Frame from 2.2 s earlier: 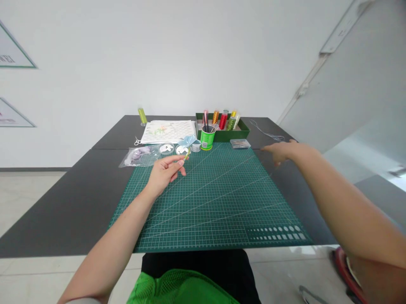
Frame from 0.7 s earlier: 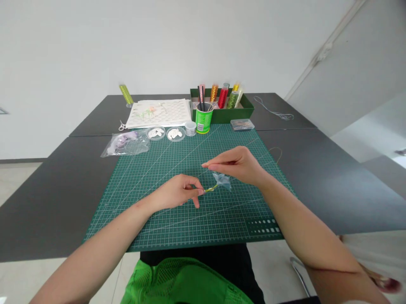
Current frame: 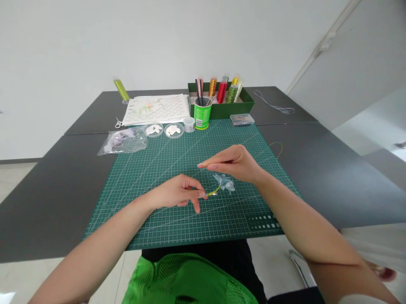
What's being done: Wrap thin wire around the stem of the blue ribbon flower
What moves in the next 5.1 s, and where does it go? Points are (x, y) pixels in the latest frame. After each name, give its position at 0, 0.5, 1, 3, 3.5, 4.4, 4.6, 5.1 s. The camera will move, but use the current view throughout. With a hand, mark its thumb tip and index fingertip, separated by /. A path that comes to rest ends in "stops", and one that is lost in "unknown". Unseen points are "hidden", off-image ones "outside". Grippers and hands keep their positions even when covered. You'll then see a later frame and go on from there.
blue ribbon flower on a stem: (223, 183) (224, 183) (214, 159) (212, 161) (202, 149) (200, 149) (214, 176) (228, 196)
thin green wire: (200, 170) (199, 164) (198, 165) (196, 165) (213, 148) (191, 170) (198, 163) (198, 159)
left hand: (210, 195)/(205, 203) (206, 192)/(202, 196) (194, 170)/(194, 172) (193, 174)/(191, 176) (189, 166)/(191, 165) (189, 165)/(191, 167) (197, 187)/(197, 192) (205, 202)/(202, 209)
right hand: (204, 168)/(197, 168) (202, 162)/(197, 162) (201, 168)/(199, 170) (202, 167)/(200, 168) (209, 142)/(212, 154) (195, 174)/(188, 178) (204, 163)/(196, 163) (201, 157)/(195, 155)

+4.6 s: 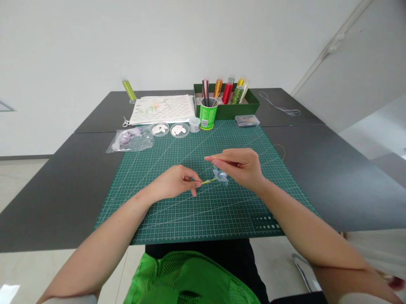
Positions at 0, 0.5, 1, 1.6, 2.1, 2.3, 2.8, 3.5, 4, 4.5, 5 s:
blue ribbon flower on a stem: (219, 176) (233, 195) (214, 149) (191, 128) (215, 168) (222, 178) (229, 181) (207, 141) (206, 139) (198, 136) (224, 188)
thin green wire: (205, 162) (204, 158) (204, 159) (199, 165) (206, 161) (203, 164) (202, 166) (211, 149) (205, 157) (196, 167) (201, 170)
left hand: (202, 185)/(202, 190) (211, 200)/(207, 207) (195, 164)/(197, 167) (181, 147)/(183, 147) (198, 174)/(199, 177) (203, 184)/(205, 188) (207, 187)/(206, 193) (196, 160)/(199, 161) (196, 160)/(200, 159) (191, 155)/(194, 156) (204, 192)/(205, 199)
right hand: (211, 162)/(203, 162) (207, 156)/(201, 155) (205, 161)/(203, 163) (208, 172)/(205, 173) (215, 162)/(206, 163) (212, 162)/(202, 162) (207, 162)/(200, 164) (216, 144)/(213, 153) (214, 148)/(210, 137) (203, 171)/(194, 173) (209, 169)/(198, 170)

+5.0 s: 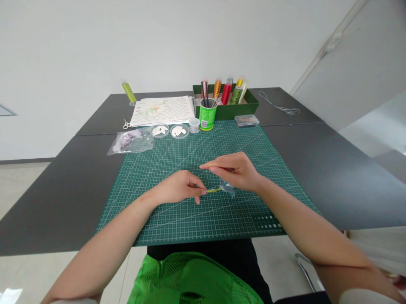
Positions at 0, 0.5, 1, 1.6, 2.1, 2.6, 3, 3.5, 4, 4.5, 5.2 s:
blue ribbon flower on a stem: (225, 187) (226, 179) (212, 149) (205, 143) (206, 143) (198, 138) (219, 172) (226, 188) (221, 171) (192, 129) (191, 134)
left hand: (205, 192)/(206, 199) (205, 189)/(205, 194) (198, 167)/(198, 166) (197, 162)/(198, 162) (199, 163)/(199, 163) (193, 157)/(193, 158) (206, 184)/(200, 187) (210, 198)/(202, 202) (203, 184)/(197, 188) (183, 151)/(182, 152) (182, 153)/(182, 153)
right hand: (209, 169)/(198, 170) (207, 160)/(201, 162) (204, 164)/(202, 170) (211, 151)/(210, 144) (212, 151)/(209, 145) (201, 169)/(194, 173) (213, 162)/(204, 166) (207, 160)/(200, 162) (203, 165)/(201, 168) (202, 172)/(198, 174) (207, 178)/(203, 180)

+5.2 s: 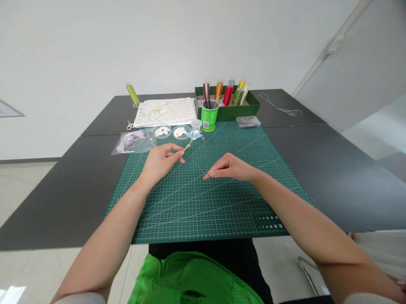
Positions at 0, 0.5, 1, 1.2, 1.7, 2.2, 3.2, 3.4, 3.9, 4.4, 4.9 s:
blue ribbon flower on a stem: (193, 134) (219, 177) (224, 186) (224, 185) (216, 157) (202, 135) (210, 145) (210, 145) (220, 135) (211, 142) (206, 143)
thin green wire: (199, 170) (204, 167) (202, 167) (203, 168) (214, 153) (223, 140) hidden hidden hidden hidden hidden
left hand: (184, 153)/(184, 153) (203, 185)/(201, 189) (207, 194)/(203, 197) (207, 192)/(202, 195) (202, 171)/(202, 167) (195, 157)/(197, 155) (201, 162)/(201, 162) (202, 162)/(198, 163) (189, 147)/(192, 159) (205, 163)/(206, 165) (201, 160)/(203, 157)
right hand: (209, 177)/(205, 180) (221, 160)/(205, 165) (215, 154)/(202, 165) (213, 155)/(201, 166) (212, 155)/(206, 175) (229, 133)/(225, 146) (202, 158)/(203, 160) (202, 158)/(202, 160) (210, 150)/(213, 151) (204, 156)/(205, 158) (199, 161)/(203, 163)

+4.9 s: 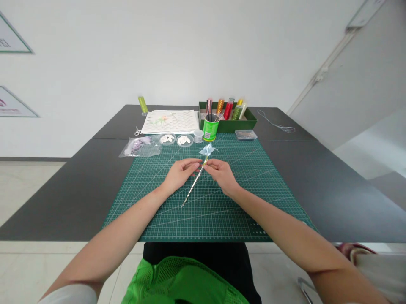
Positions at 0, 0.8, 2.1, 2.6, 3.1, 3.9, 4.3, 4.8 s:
blue ribbon flower on a stem: (207, 151) (201, 162) (212, 169) (228, 195) (220, 165) (198, 149) (212, 169) (226, 195)
thin green wire: hidden hidden (207, 170) (210, 163) (207, 165) (200, 181) (207, 180) (212, 159)
left hand: (202, 165)/(203, 163) (204, 169)/(205, 167) (196, 174)/(202, 175) (206, 193)/(213, 195) (200, 171)/(205, 170) (183, 158)/(188, 155) (193, 171)/(200, 169) (204, 189)/(210, 190)
right hand: (200, 166)/(203, 169) (195, 173)/(196, 175) (213, 172)/(207, 171) (212, 160)/(208, 159) (208, 166)/(207, 167) (209, 191)/(204, 192) (215, 185)/(208, 184) (216, 156)/(211, 155)

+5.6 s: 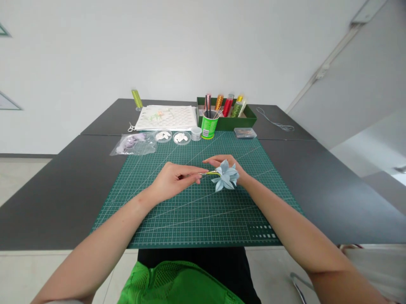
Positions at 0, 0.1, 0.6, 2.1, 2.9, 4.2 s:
blue ribbon flower on a stem: (224, 177) (224, 175) (214, 167) (222, 189) (217, 173) (211, 158)
left hand: (200, 176)/(207, 171) (201, 176)/(208, 172) (194, 170)/(201, 167) (204, 188)/(210, 186) (197, 173)/(204, 168) (195, 164)/(199, 159)
right hand: (209, 159)/(206, 163) (217, 149)/(213, 157) (219, 156)/(213, 158) (223, 187)/(220, 189) (217, 169)/(210, 165) (220, 157)/(215, 162)

